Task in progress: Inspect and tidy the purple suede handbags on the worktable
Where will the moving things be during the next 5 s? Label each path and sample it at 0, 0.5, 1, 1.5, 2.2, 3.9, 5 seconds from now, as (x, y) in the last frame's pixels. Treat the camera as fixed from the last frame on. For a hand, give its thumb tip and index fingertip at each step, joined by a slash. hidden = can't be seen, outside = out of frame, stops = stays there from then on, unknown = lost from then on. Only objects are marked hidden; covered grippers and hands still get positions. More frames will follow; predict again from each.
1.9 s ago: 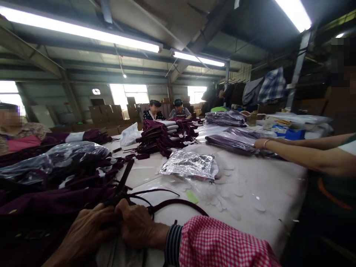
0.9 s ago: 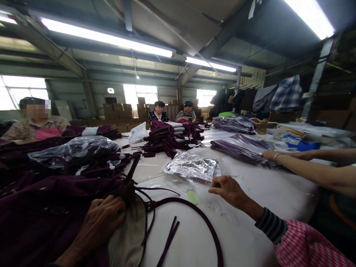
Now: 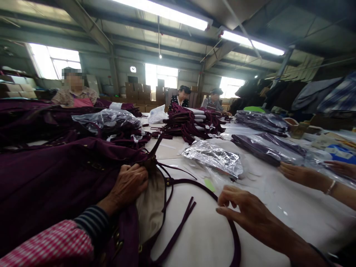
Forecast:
purple suede handbag: (75, 193) (53, 198) (61, 195) (49, 199) (35, 199) (15, 195) (126, 157)
left hand: (146, 180)/(144, 184) (144, 175)/(142, 180) (148, 175)/(144, 177) (146, 174)/(143, 176) (147, 176)/(144, 179) (152, 183)/(152, 181) unknown
right hand: (219, 211)/(224, 213) (197, 207)/(199, 213) (164, 193)/(165, 193) (162, 194)/(163, 195) (159, 187)/(159, 188) (151, 180)/(154, 183) (161, 188)/(159, 175)

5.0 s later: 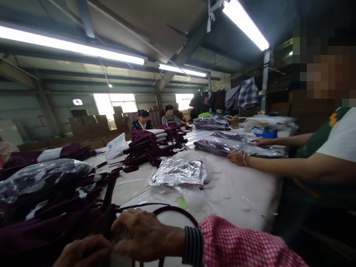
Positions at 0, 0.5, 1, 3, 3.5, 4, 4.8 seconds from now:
purple suede handbag: (44, 241) outside outside hidden outside outside outside
right hand: (116, 252)/(112, 234) (240, 190)/(240, 194) unknown

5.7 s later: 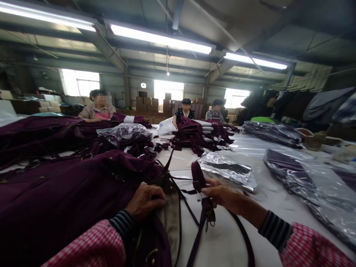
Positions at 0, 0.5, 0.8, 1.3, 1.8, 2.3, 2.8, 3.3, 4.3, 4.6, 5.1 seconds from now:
purple suede handbag: (86, 200) (86, 203) (92, 197) (90, 203) (85, 205) (84, 207) (84, 210) (81, 210) (79, 211) (78, 211) (77, 214)
bundled purple shoulder strap: (202, 193) (203, 205) (205, 210) (201, 201) (190, 206) (177, 205) (173, 211) (173, 207) (172, 209) stops
left hand: (165, 201)/(165, 203) (166, 200)/(165, 203) (166, 201)/(165, 204) (166, 202)/(164, 205) (165, 205)/(166, 205) (166, 205)/(166, 206) (167, 206)/(168, 206) (166, 195)/(166, 198) stops
right hand: (202, 192)/(196, 187) (206, 195)/(202, 185) (201, 194)/(188, 198) (205, 227)/(202, 232) (180, 191)/(187, 198) (171, 185)/(176, 192) (172, 200)/(170, 200) (169, 187)/(172, 184) (168, 189)/(171, 192) stops

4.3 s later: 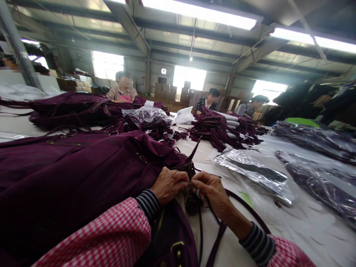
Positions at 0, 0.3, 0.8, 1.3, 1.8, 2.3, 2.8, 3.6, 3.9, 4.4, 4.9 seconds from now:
purple suede handbag: (108, 182) (108, 182) (107, 184) (108, 176) (104, 186) (102, 183) (121, 177) (128, 166) (126, 169) (131, 174) (147, 183)
left hand: (188, 183)/(187, 188) (188, 182)/(187, 187) (188, 183)/(188, 188) (182, 188)/(191, 192) (170, 198)/(175, 203) (188, 182)/(187, 199) (181, 217)/(190, 204) (197, 147)/(193, 150) (197, 142)/(193, 144) (189, 148)/(183, 150) (196, 165)/(198, 161)
right hand: (192, 180)/(193, 183) (191, 181)/(193, 184) (191, 182)/(193, 186) (207, 185)/(201, 183) (220, 204)/(213, 201) (177, 188)/(177, 184) (212, 185)/(208, 183) (199, 161)/(198, 160) (205, 155)/(200, 155) (219, 216)/(219, 223) (231, 225)/(225, 223)

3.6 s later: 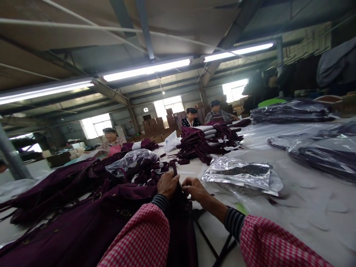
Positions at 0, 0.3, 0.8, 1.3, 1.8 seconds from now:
purple suede handbag: (106, 234) (99, 240) (105, 243) (115, 250) outside
left hand: (177, 175)/(175, 179) (173, 170)/(171, 173) (172, 178)/(169, 182) (178, 196)/(180, 190) outside
right hand: (182, 189)/(182, 188) (183, 181)/(179, 183) (211, 250)/(212, 260) (222, 256)/(215, 257) outside

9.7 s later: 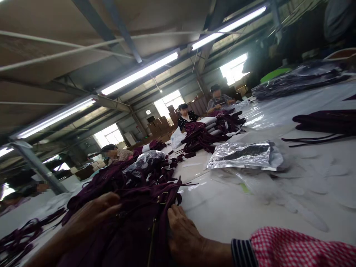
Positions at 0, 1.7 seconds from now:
purple suede handbag: (133, 230) (144, 208)
right hand: (170, 237)/(164, 221) (170, 167)/(167, 166)

